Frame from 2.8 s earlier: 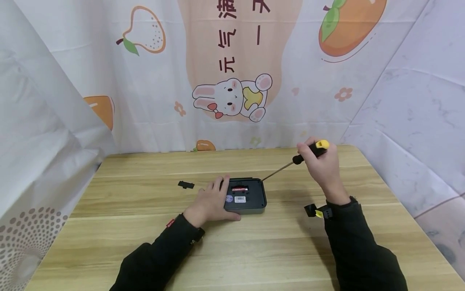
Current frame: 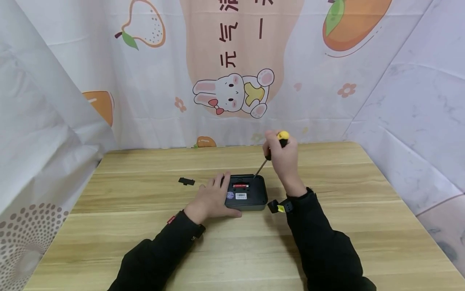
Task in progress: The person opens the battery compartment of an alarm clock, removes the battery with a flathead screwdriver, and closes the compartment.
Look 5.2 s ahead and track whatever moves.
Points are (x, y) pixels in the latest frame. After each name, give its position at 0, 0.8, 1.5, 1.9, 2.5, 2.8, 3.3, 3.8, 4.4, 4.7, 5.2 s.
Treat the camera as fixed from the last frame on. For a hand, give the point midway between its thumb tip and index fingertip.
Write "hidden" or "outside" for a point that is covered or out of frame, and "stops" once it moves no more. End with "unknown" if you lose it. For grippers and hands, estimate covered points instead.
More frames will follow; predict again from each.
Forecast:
black and yellow screwdriver: (269, 157) (289, 153) (290, 154) (291, 154) (288, 153) (287, 153) (290, 153) (293, 153) (295, 153) stops
right hand: (273, 140) (304, 132) (306, 133) (308, 134) (306, 134) (304, 134) (307, 135) (309, 135) (311, 134) (315, 133) (316, 133)

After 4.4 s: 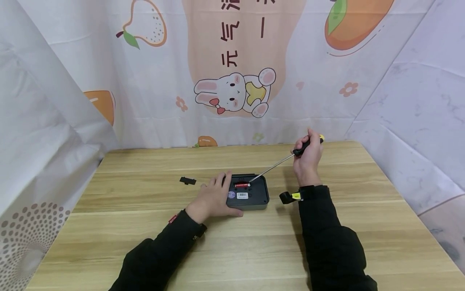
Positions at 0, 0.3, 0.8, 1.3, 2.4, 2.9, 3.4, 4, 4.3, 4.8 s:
black and yellow screwdriver: (296, 153) (300, 152) (300, 152) (305, 154) (281, 155) (281, 168) (285, 173) (292, 180) (289, 180) (286, 183)
right hand: (313, 134) (317, 132) (318, 132) (322, 136) (294, 150) (289, 169) (291, 177) (295, 182) (291, 178) (291, 176)

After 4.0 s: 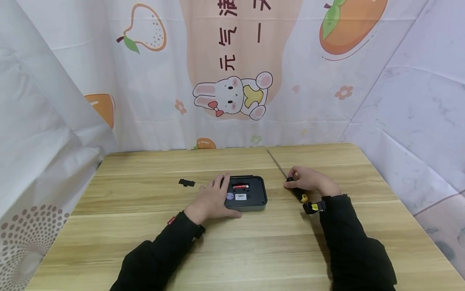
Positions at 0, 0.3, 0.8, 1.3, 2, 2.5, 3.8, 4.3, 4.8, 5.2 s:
left hand: (240, 194) (240, 195) (240, 195) (240, 195) (239, 195) (238, 195) (252, 192) stops
right hand: (292, 183) (289, 179) (288, 177) (269, 173) (256, 184) stops

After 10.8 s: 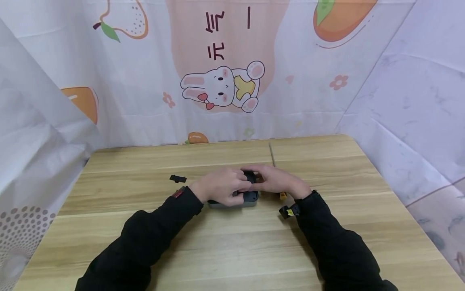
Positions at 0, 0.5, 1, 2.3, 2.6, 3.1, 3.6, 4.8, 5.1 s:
red battery: hidden hidden hidden hidden hidden hidden (223, 182) (176, 191) (176, 193)
left hand: (245, 194) (247, 195) (242, 191) (245, 190) (245, 190) (240, 182) (230, 184) (184, 183) (184, 185)

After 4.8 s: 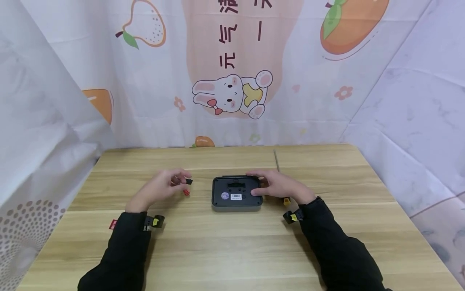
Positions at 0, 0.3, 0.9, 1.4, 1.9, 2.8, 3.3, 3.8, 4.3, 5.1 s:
black battery cover: (186, 181) (186, 181) (186, 181) (186, 181) (185, 181) (187, 185) (188, 184) (201, 176) (231, 175) (236, 177)
left hand: (191, 184) (192, 186) (193, 189) (193, 189) (190, 182) (189, 186) (189, 186) (204, 181) (232, 177) (236, 179)
right hand: (253, 184) (253, 184) (253, 184) (253, 185) (253, 185) (253, 185) (252, 184) (253, 182) (242, 173) (244, 177)

